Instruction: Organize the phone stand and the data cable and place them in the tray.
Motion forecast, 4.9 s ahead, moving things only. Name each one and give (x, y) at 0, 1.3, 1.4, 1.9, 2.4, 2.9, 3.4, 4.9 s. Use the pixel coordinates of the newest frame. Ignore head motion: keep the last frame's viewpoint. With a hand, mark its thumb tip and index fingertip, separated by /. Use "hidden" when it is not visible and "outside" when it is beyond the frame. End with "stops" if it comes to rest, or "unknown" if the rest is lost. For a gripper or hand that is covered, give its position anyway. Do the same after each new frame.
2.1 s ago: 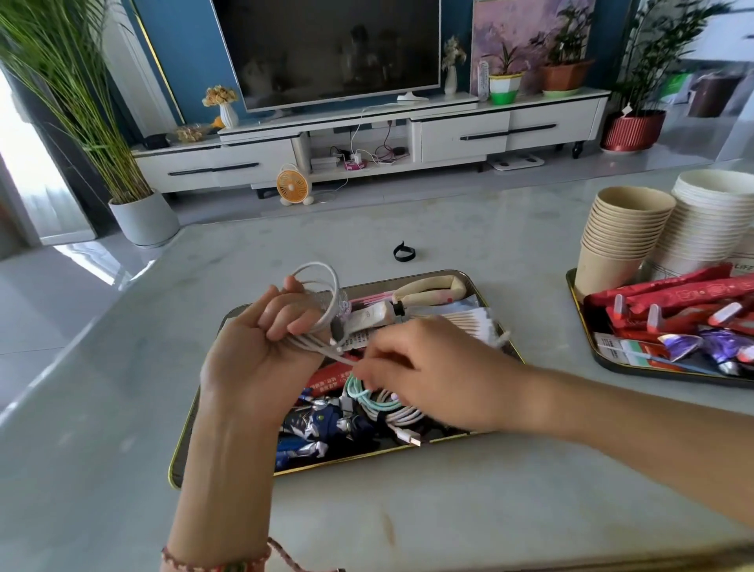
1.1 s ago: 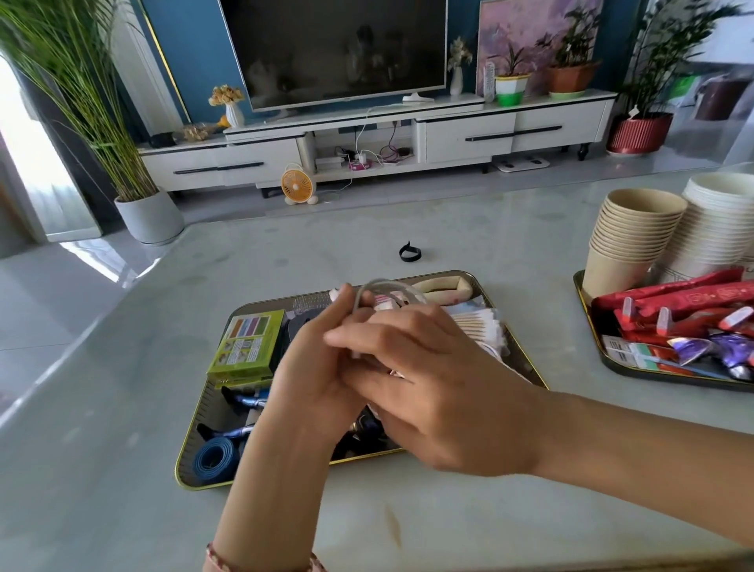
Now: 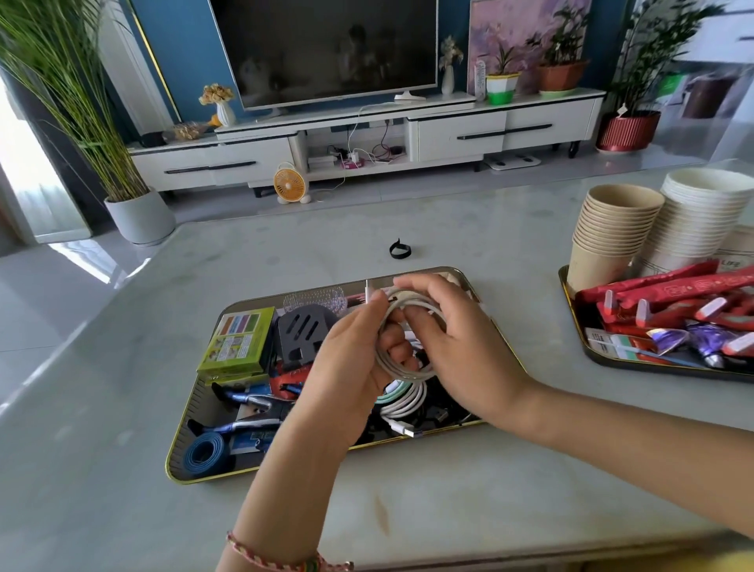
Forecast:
white data cable: (408, 335) (426, 378) (417, 379) (426, 341) (436, 350) (362, 303) (342, 300) (376, 335)
black velcro cable tie: (401, 249) (401, 249) (401, 249) (401, 249) (401, 249) (401, 249) (377, 247) (366, 307)
left hand: (383, 286)/(410, 316) (394, 303)/(404, 302) (387, 305)/(399, 308) (391, 295)/(432, 309) (417, 307)/(434, 332) (326, 279)/(336, 289) (317, 272)/(329, 286) (345, 295)/(373, 334)
right hand: (405, 300)/(388, 278) (382, 268)/(396, 318) (372, 282)/(382, 328) (424, 250)/(424, 295) (414, 266)/(422, 306) (410, 249)/(405, 250) (385, 251)/(389, 256) (377, 307)/(380, 331)

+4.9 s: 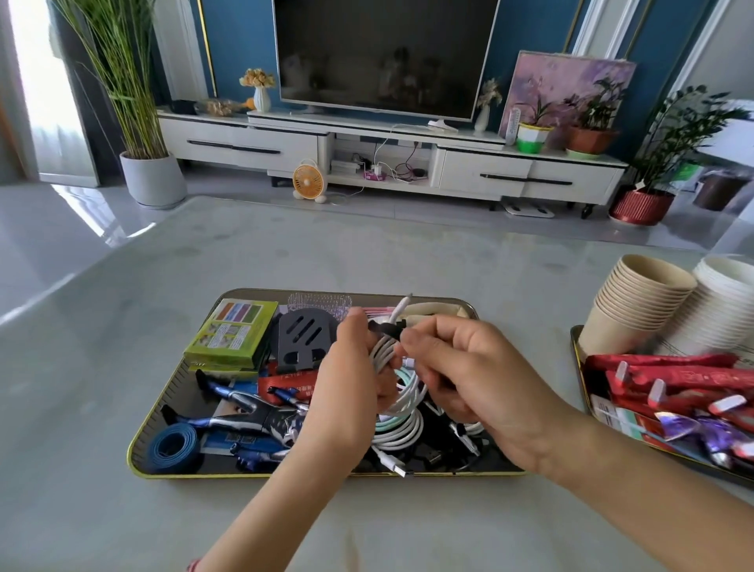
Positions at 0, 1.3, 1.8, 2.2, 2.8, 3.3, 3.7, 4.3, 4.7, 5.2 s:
white data cable: (391, 360) (430, 366) (454, 379) (467, 383) (444, 394) (466, 406) (474, 418) (438, 433) (421, 439) (440, 432)
black velcro cable tie: (389, 329) (412, 400) (437, 392) (458, 386) (423, 356) (440, 350) (453, 346) (422, 374) (417, 381) (415, 352)
left hand: (366, 310)/(387, 358) (401, 333)/(380, 388) (447, 361)/(417, 416) (449, 359)/(430, 405) (437, 361)/(415, 411) (454, 383)/(429, 420) (464, 381)/(438, 430) (407, 349)/(409, 398) (414, 345)/(415, 389) (443, 346)/(445, 378)
right hand: (399, 331)/(397, 357) (397, 380)/(397, 365) (424, 432)/(405, 396) (478, 359)/(420, 333) (434, 377)/(415, 362) (448, 393)/(436, 377) (448, 317)/(459, 312) (423, 370)/(470, 393) (441, 422)/(450, 446) (427, 393)/(421, 349)

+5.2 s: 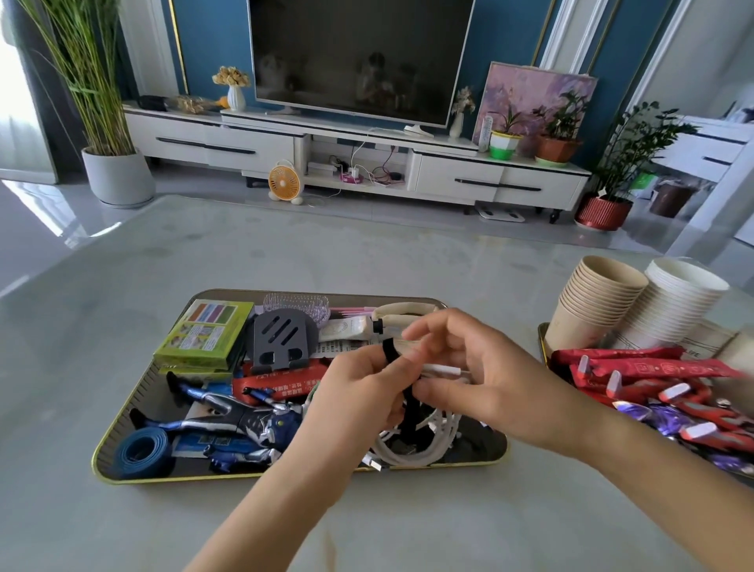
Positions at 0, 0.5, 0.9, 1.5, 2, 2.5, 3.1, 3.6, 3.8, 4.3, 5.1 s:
white data cable: (415, 427) (428, 429) (442, 420) (453, 414) (442, 437) (403, 430) (401, 431) (414, 435) (408, 433) (441, 400) (445, 410)
black velcro cable tie: (391, 350) (415, 385) (425, 378) (444, 380) (427, 379) (389, 373) (391, 375) (405, 386) (402, 381) (433, 356) (440, 368)
left hand: (418, 344)/(420, 375) (405, 348)/(422, 383) (425, 351)/(419, 377) (450, 365)/(442, 379) (408, 348)/(401, 379) (373, 328)/(380, 362) (373, 328)/(385, 365) (394, 341)/(405, 376) (398, 342)/(404, 377) (433, 363)/(430, 334) (440, 368)/(447, 370)
right hand: (402, 389)/(397, 347) (407, 409)/(412, 387) (445, 417)/(408, 397) (424, 362)/(415, 368) (425, 352)/(430, 375) (409, 361)/(385, 344) (399, 378)/(377, 344) (404, 393)/(405, 368) (404, 398)/(400, 374) (426, 369)/(429, 346) (436, 384)/(431, 353)

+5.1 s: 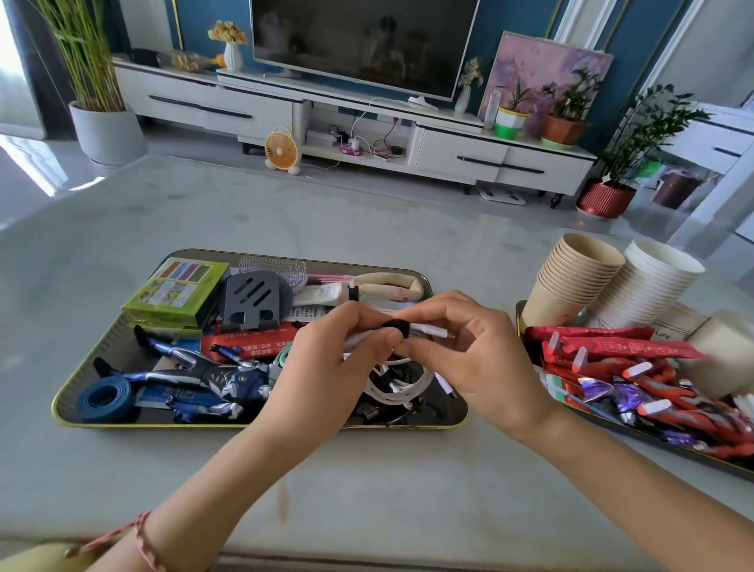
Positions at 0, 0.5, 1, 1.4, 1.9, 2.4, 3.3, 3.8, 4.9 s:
white data cable: (398, 368) (411, 380) (388, 391) (388, 385) (364, 340) (392, 342) (341, 347) hidden (247, 346)
black velcro cable tie: (397, 328) (401, 337) (380, 351) (374, 347) (333, 309) (370, 342) hidden hidden hidden
tray with paper cups and red toys: (642, 380) (642, 380) (642, 380) (642, 380) (642, 380) (642, 380) (642, 380) (642, 380) (689, 403)
left hand: (398, 329)/(404, 330) (392, 326)/(404, 331) (381, 317)/(381, 341) (375, 310)/(377, 336) (324, 281)/(362, 299) (372, 321)/(381, 332) (331, 325)/(339, 282) (337, 359)/(332, 296) (576, 413)/(534, 345)
right hand: (391, 343)/(389, 313) (413, 315)/(407, 332) (390, 326)/(383, 340) (389, 320)/(378, 328) (383, 307)/(360, 310) (407, 292)/(380, 296) (344, 329)/(342, 328) (343, 339)/(337, 293) outside

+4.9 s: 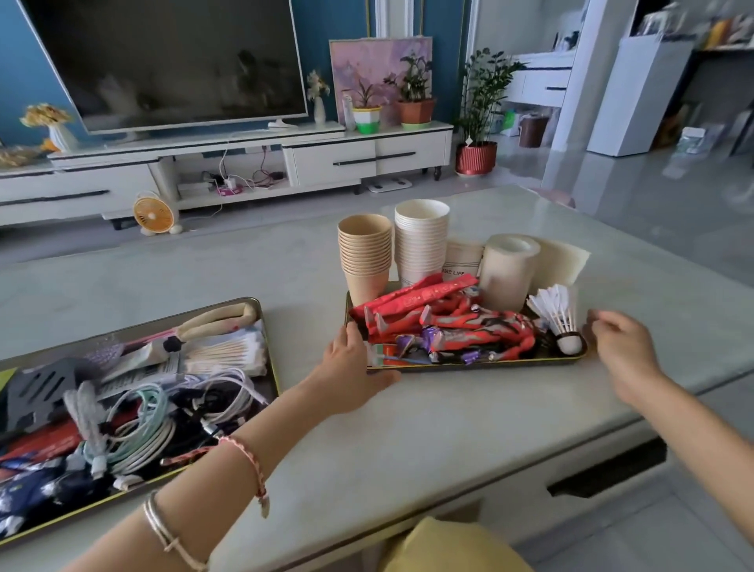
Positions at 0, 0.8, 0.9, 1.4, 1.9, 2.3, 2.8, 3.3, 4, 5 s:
black velcro strip: hidden (498, 257) (498, 257) (498, 257) (497, 222) hidden hidden hidden hidden hidden
tray with paper cups and red toys: (465, 324) (374, 299) (372, 298) (371, 303) (370, 295) (370, 295) (370, 295) (370, 295) (370, 295) hidden
gold-rimmed tray with cables and phone stand: (106, 413) (106, 413) (106, 413) (106, 413) (106, 413) (106, 413) (106, 413) (104, 408) (33, 336) (25, 294)
left hand: (396, 369)/(358, 323) (304, 319)/(288, 291) (315, 319)/(295, 290) (302, 322)/(302, 305) (304, 324)/(300, 296) (272, 329)/(277, 290) (131, 468)/(151, 476) (4, 514)/(37, 523) outside outside
right hand: (589, 315)/(584, 312) (462, 315)/(475, 295) (458, 312)/(470, 293) (509, 279)/(515, 248) (501, 244)/(501, 258) (429, 316)/(429, 322) (322, 333)/(314, 333) (253, 377)/(265, 390) (140, 312)/(151, 306) (106, 272)/(112, 278)

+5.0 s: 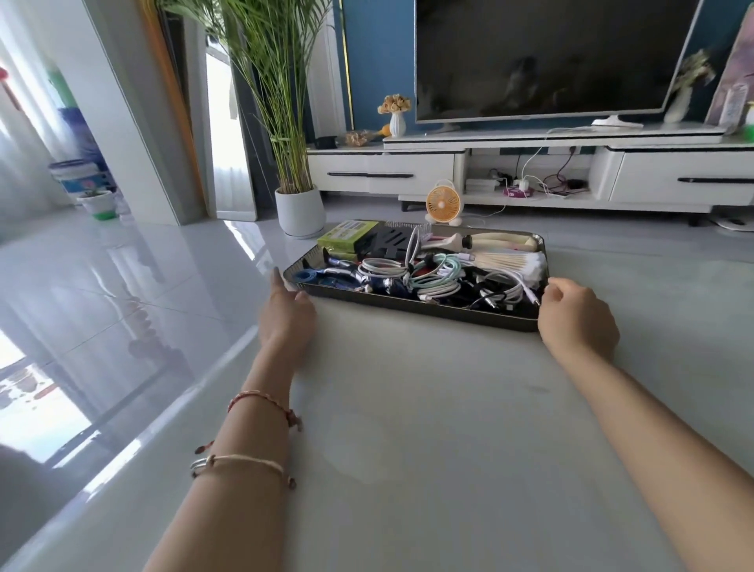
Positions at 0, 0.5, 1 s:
gold-rimmed tray with cables and phone stand: (418, 271) (407, 267) (402, 264)
left hand: (305, 293)/(275, 266) (293, 298)/(299, 285) (299, 296)/(299, 278)
right hand: (560, 285)/(549, 291) (543, 296)/(543, 309) (541, 288)/(541, 299)

